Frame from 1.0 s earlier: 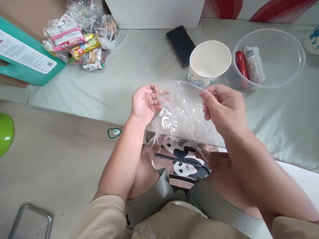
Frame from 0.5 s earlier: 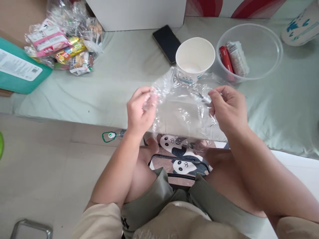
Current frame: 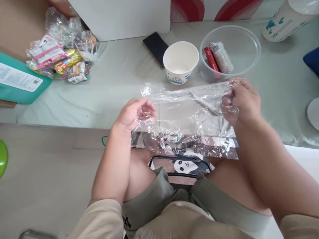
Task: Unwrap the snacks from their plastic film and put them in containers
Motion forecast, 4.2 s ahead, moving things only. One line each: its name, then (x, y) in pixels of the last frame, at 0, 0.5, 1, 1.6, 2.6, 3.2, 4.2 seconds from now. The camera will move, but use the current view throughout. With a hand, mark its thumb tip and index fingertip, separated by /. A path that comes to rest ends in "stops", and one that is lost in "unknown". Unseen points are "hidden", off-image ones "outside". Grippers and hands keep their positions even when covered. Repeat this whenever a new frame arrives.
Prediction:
clear plastic film: (188, 119) (182, 111) (172, 108) (181, 107) (187, 104) (185, 104) (177, 105)
left hand: (149, 95)/(151, 109) (147, 84)/(149, 93) (134, 79)/(140, 85) (149, 97)/(145, 92) (149, 98)/(144, 91) (143, 94)/(142, 92) (146, 105)/(149, 90)
right hand: (229, 85)/(230, 83) (216, 86)/(218, 87) (198, 103)/(193, 97) (213, 85)/(213, 85) (223, 82)/(222, 81) (213, 93)/(224, 91) (209, 107)/(211, 100)

